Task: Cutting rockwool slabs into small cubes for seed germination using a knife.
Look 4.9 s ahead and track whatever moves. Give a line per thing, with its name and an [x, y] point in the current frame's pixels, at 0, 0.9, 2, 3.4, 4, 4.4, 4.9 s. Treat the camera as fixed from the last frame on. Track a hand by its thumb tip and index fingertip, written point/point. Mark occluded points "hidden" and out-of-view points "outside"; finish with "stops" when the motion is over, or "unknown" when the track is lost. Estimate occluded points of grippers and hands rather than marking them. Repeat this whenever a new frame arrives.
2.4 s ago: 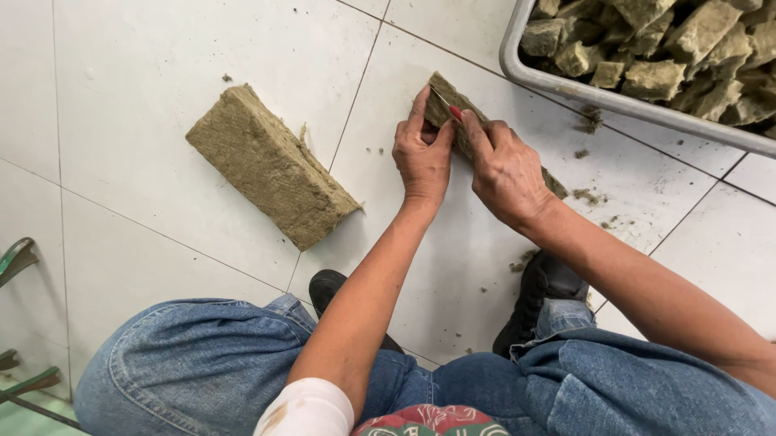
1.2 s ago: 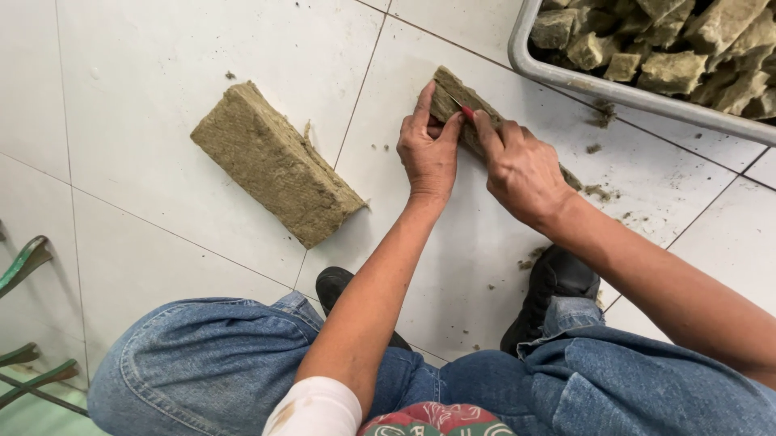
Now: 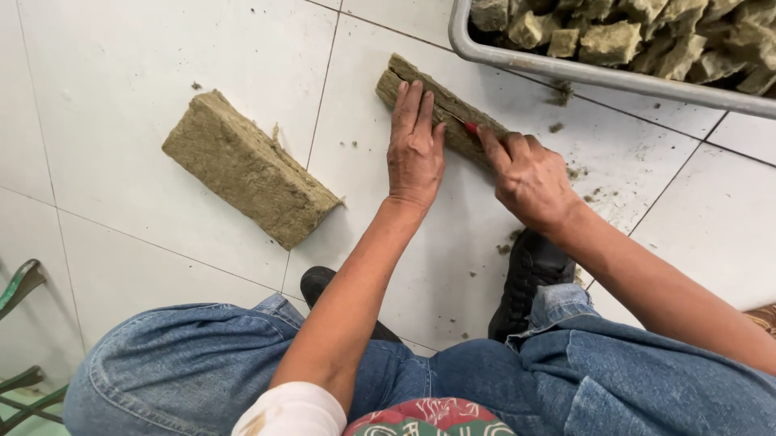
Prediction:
red-handled knife: [469, 126] [498, 149] [547, 187] [414, 104] [407, 90] [417, 101] [431, 114]
narrow rockwool strip: [451, 119] [454, 124] [450, 134] [458, 111] [459, 105] [459, 110] [459, 111]
left hand: [438, 125]/[428, 92] [461, 148]/[456, 115] [477, 156]/[449, 119] [397, 95]/[382, 76] [399, 94]/[383, 76] stops
right hand: [505, 170]/[483, 125] [533, 189]/[514, 151] [579, 207]/[565, 183] [448, 138]/[435, 100] [442, 130]/[428, 88] [451, 140]/[440, 106] [465, 156]/[457, 115]

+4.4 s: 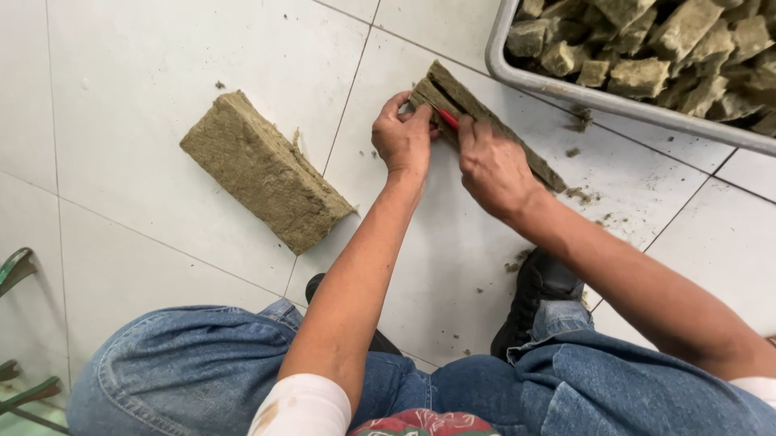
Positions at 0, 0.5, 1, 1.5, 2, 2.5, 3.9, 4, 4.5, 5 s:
red-handled knife: [445, 116] [456, 129] [454, 128] [474, 146] [463, 144] [452, 142] [484, 164] [488, 167] [507, 171] [519, 174]
narrow rockwool strip: [485, 128] [484, 129] [474, 123] [474, 123] [460, 132] [460, 132] [444, 136] [443, 136] [439, 125] [441, 123]
gray tub of rockwool cubes: [643, 61] [643, 61] [643, 61] [643, 61] [670, 60] stops
left hand: [428, 103]/[417, 87] [427, 106]/[417, 89] [434, 111]/[406, 73] [435, 114]/[403, 74] [526, 68]/[498, 67] [439, 4]/outside [424, 172]/[443, 136] [428, 171]/[442, 137] [439, 177]/[464, 137] [435, 177]/[465, 137]
right hand: [475, 157]/[468, 123] [487, 174]/[483, 133] [485, 170]/[476, 125] [508, 186]/[499, 147] [473, 182]/[463, 150] [482, 170]/[474, 140] [523, 184]/[509, 162] [525, 186]/[513, 175] [533, 192]/[533, 182] [545, 189]/[540, 183]

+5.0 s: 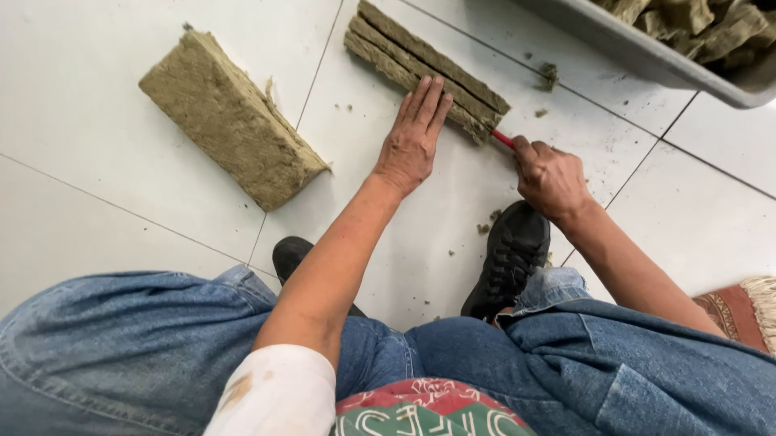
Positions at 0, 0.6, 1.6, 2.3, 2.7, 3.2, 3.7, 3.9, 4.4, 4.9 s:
red-handled knife: [500, 137] [473, 91] [488, 98] [483, 107] [478, 98] [496, 129] [504, 108] [485, 109] [470, 100] [476, 118]
narrow rockwool strip: [426, 73] [416, 80] [425, 104] [415, 114] [403, 128] [406, 127] [429, 109] [429, 108] [414, 119] [407, 129]
small scored rockwool chunk: hidden hidden hidden [480, 74] [480, 74] [480, 74] [555, 41] [611, 18] stops
left hand: [415, 135]/[450, 91] [442, 62]/[364, 55] [441, 130]/[433, 67] [467, 107]/[452, 65] [465, 107]/[453, 79] [467, 104]/[456, 73] [481, 113]/[449, 41] [465, 119]/[446, 73] [459, 110]/[446, 80] [451, 114]/[435, 86]
right hand: [525, 152]/[520, 146] [478, 122]/[471, 119] [499, 131]/[507, 112] [495, 137]/[502, 121] [499, 136]/[500, 124] [519, 170]/[514, 144] [512, 140]/[520, 131] [502, 139]/[507, 133] [493, 143]/[493, 124] [504, 157]/[503, 140]

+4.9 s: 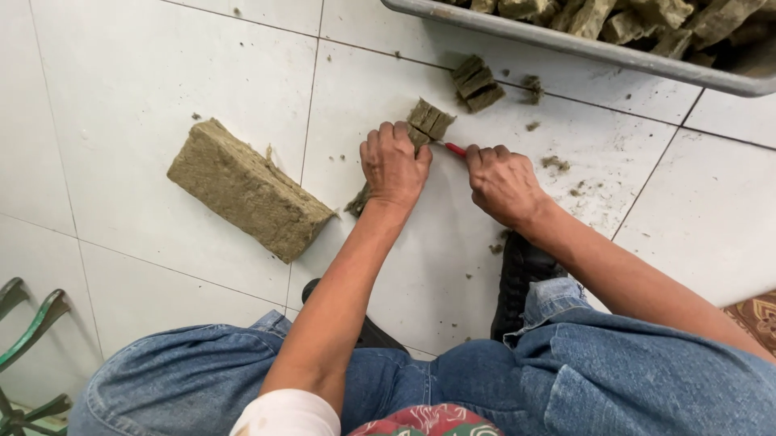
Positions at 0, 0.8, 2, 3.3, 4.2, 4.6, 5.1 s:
narrow rockwool strip: [387, 173] [407, 138] [370, 165] [398, 144] [390, 151] [387, 148] [410, 132]
small scored rockwool chunk: [429, 120] [444, 70] stops
small scored rockwool chunk: hidden hidden [429, 115] [415, 59] stops
small scored rockwool chunk: hidden hidden hidden [426, 113] [417, 119] [418, 117] [438, 91]
left hand: [426, 149]/[404, 129] [433, 161]/[390, 116] [395, 154]/[371, 137] [420, 149]/[401, 121] [412, 146]/[390, 136] [409, 148]/[386, 133] [421, 155]/[382, 127]
right hand: [485, 175]/[480, 160] [470, 157]/[475, 149] [491, 171]/[488, 162] [466, 164]/[460, 148] [477, 189]/[475, 172] [483, 187]/[482, 177] [454, 167]/[460, 164]

